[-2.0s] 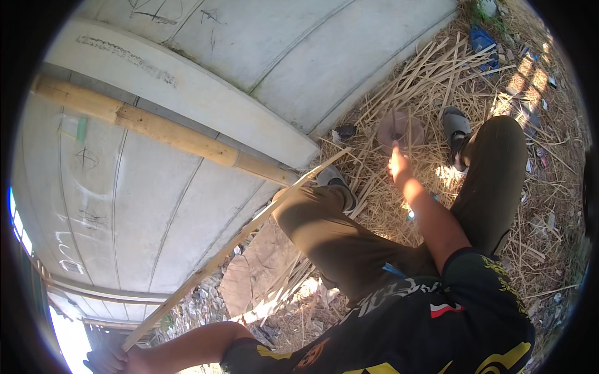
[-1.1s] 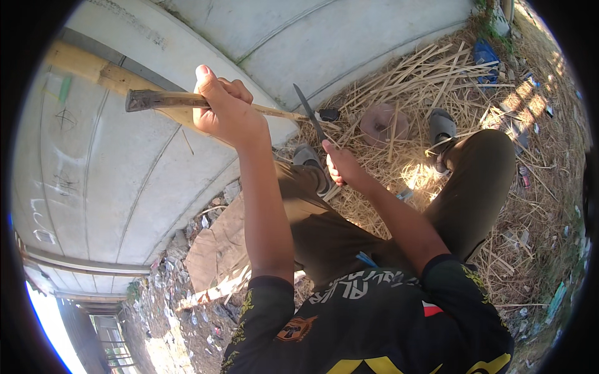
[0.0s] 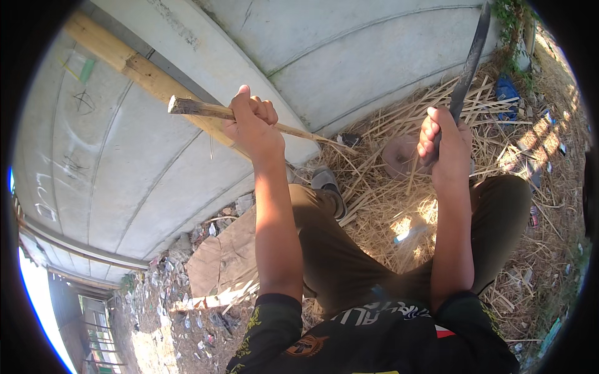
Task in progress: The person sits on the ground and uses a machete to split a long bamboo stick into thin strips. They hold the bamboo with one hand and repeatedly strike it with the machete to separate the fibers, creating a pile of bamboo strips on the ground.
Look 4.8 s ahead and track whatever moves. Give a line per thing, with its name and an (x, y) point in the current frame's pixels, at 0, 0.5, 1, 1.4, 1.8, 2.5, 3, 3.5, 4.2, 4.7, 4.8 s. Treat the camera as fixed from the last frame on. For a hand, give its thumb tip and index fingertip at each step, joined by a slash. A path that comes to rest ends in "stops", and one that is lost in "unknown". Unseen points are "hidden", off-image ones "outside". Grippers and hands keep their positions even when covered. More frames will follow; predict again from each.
long bamboo strip: (279, 127) (279, 130) (287, 122) (259, 132) (276, 126) (282, 135) (299, 140) (290, 133) (280, 142) (288, 147) (284, 142)
black machete: (467, 75) (420, 63) (346, 158) (462, 72) (326, 142) (344, 91) (354, 160) (329, 168) (330, 151) (335, 165) (334, 153)
left hand: (247, 90)/(248, 122) (250, 96)/(247, 126) (260, 86)/(258, 117) (221, 102)/(225, 130) (240, 94)/(245, 122) (249, 98)/(248, 133) (270, 109)/(269, 142) (254, 98)/(257, 135) (246, 114)/(250, 146) (256, 123)/(258, 154) (248, 119)/(251, 149)
right hand: (433, 110)/(434, 127) (401, 112)/(412, 129) (356, 181)/(362, 185) (463, 120)/(468, 131) (340, 184)/(344, 194) (367, 144)/(373, 155) (366, 179)/(373, 180) (336, 181)/(342, 189) (337, 186)/(341, 197) (343, 185)/(347, 195) (338, 185)/(343, 195)

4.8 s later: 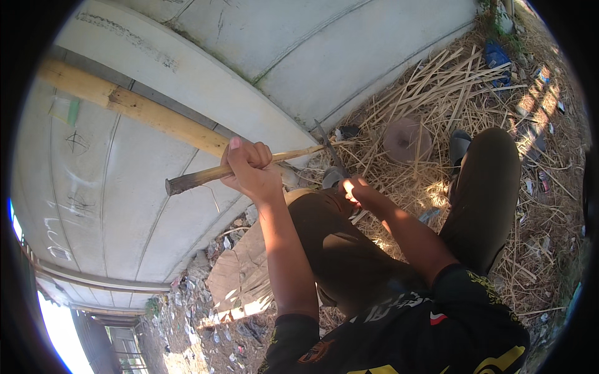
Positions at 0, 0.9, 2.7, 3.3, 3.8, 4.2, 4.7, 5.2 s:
long bamboo strip: (276, 157) (273, 142) (257, 150) (265, 143) (286, 108) (292, 89) (294, 104) (268, 153)
black machete: (332, 152) (348, 145) (343, 146) (298, 129) (307, 100) (351, 133) (359, 142) (360, 135)
left hand: (234, 141)/(244, 171) (233, 117)/(232, 151) (207, 139)/(214, 165) (223, 123)/(228, 152) (261, 73)/(254, 105) (265, 56)/(256, 89) (259, 75)/(254, 103) (97, 184)/(120, 227)
right hand: (343, 184)/(349, 193) (347, 172)/(353, 171) (340, 172)/(344, 178) (333, 166)/(338, 170) (335, 149)/(341, 153) (360, 162)/(364, 168) (366, 166)/(369, 172) (362, 164)/(366, 173)

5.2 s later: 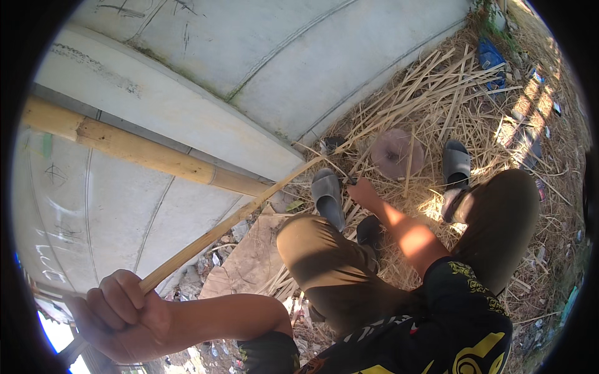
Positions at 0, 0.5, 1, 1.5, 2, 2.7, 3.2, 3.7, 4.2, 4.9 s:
long bamboo strip: (234, 220) (221, 245) (209, 245) (234, 248) (238, 261) (237, 217) (237, 191) (235, 190) (234, 185) (229, 322)
black machete: (341, 172) (353, 174) (372, 185) (361, 204) (361, 204) (361, 204) (361, 204) (361, 204) (391, 180) (380, 167)
grey slide sandal: (456, 165) (456, 165) (456, 165) (460, 159) (437, 120) (479, 136) stops
grey slide sandal: (328, 196) (328, 196) (328, 196) (328, 196) (328, 196) (328, 196) (334, 193) (439, 116) (475, 116) (475, 116)
right hand: (346, 186)/(350, 193) (355, 176)/(357, 182) (371, 193)/(376, 194) (436, 150)/(443, 140) (435, 104)/(440, 93) (346, 196)/(346, 183) (347, 187)/(340, 177) (452, 96)/(454, 92) (395, 207)/(403, 202) (376, 151)/(379, 155)

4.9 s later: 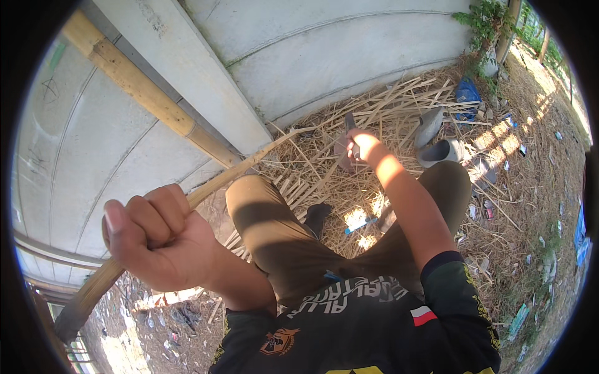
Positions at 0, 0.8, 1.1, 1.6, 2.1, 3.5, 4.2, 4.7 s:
long bamboo strip: (213, 184) (244, 232) (232, 213) (216, 142) (229, 138) (241, 142) (317, 196) (305, 185)
black machete: (351, 129) (383, 102) (418, 71) (378, 56) (359, 112) (352, 116) (400, 95) (352, 135)
left hand: (116, 209)/(146, 247) (137, 267)/(170, 288) (148, 204)/(174, 242) (155, 84)/(153, 142) (142, 95)/(152, 145) (171, 91)/(163, 150) (303, 223)/(291, 245) (295, 194)/(293, 225)
right hand: (346, 137)/(348, 141) (370, 117)/(373, 123) (386, 112)/(386, 118) (368, 99)/(369, 110) (346, 134)/(346, 148) (335, 157)/(339, 160) (350, 145)/(359, 162) (356, 184)/(371, 197)

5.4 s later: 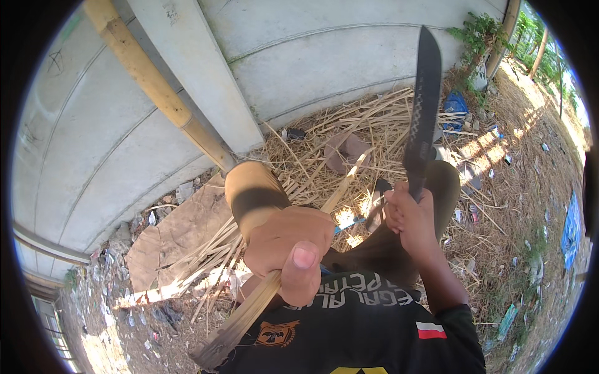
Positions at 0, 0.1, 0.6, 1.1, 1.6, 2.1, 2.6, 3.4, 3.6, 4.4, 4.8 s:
long bamboo strip: (328, 209) (320, 223) (294, 254) (296, 193) (289, 194) (282, 192) (253, 215) (284, 101) (293, 93) (230, 164) (204, 146)
black machete: (423, 112) (505, 132) (496, 175) (484, 185) (405, 157) (341, 163) (391, 78) (406, 88) (396, 107) (326, 151) (518, 50)
left hand: (289, 250)/(298, 269) (284, 283)/(293, 291) (241, 360)/(257, 336) (221, 238)/(249, 267) (206, 215)/(237, 257) (197, 204)/(225, 246) (163, 230)/(198, 261) (197, 34)/(183, 71) (242, 31)/(222, 57) (258, 139)/(255, 165) (230, 103)/(228, 142)
right hand: (388, 194)/(401, 211) (419, 185)/(429, 208) (394, 205)/(403, 226) (376, 201)/(384, 218) (351, 213)/(359, 222) (348, 216)/(356, 227) (366, 148)/(373, 162) (386, 117)/(393, 132) (381, 143)/(389, 151) (326, 179)/(331, 188) (437, 45)/(441, 75)

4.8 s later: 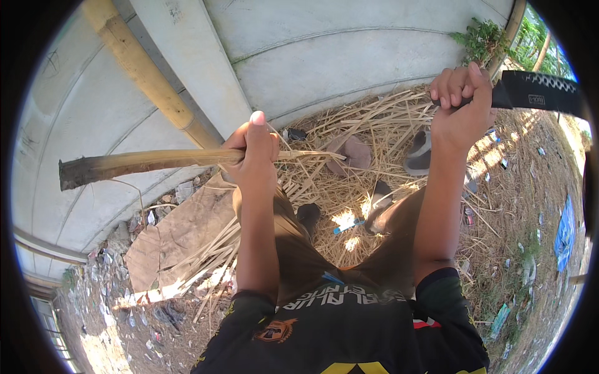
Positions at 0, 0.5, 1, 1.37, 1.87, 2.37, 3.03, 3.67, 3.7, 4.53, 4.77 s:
long bamboo strip: (229, 156) (257, 97) (268, 63) (271, 60) (265, 60) (284, 54) (296, 38) (320, 92) (316, 94) (298, 69) (289, 64)
black machete: (533, 92) (375, 82) (341, 160) (468, 53) (376, 102) (355, 157) (345, 148) (387, 113) (342, 154) (344, 150) (419, 79)
left hand: (258, 114)/(254, 153) (309, 75)/(276, 107) (301, 48)/(286, 80) (305, 41)/(284, 75) (288, 42)/(275, 80) (315, 35)/(301, 77) (317, 20)/(302, 59) (304, 20)/(294, 61) (305, 19)/(296, 61) (293, 16)/(288, 61) (283, 19)/(280, 63)
right hand: (459, 76)/(459, 104) (371, 118)/(379, 130) (342, 172)/(343, 181) (437, 71)/(443, 91) (367, 136)/(372, 145) (346, 189)/(352, 194) (363, 168)/(363, 174) (363, 143)/(364, 147) (358, 158)/(360, 163) (342, 176)/(343, 183) (384, 99)/(389, 111)

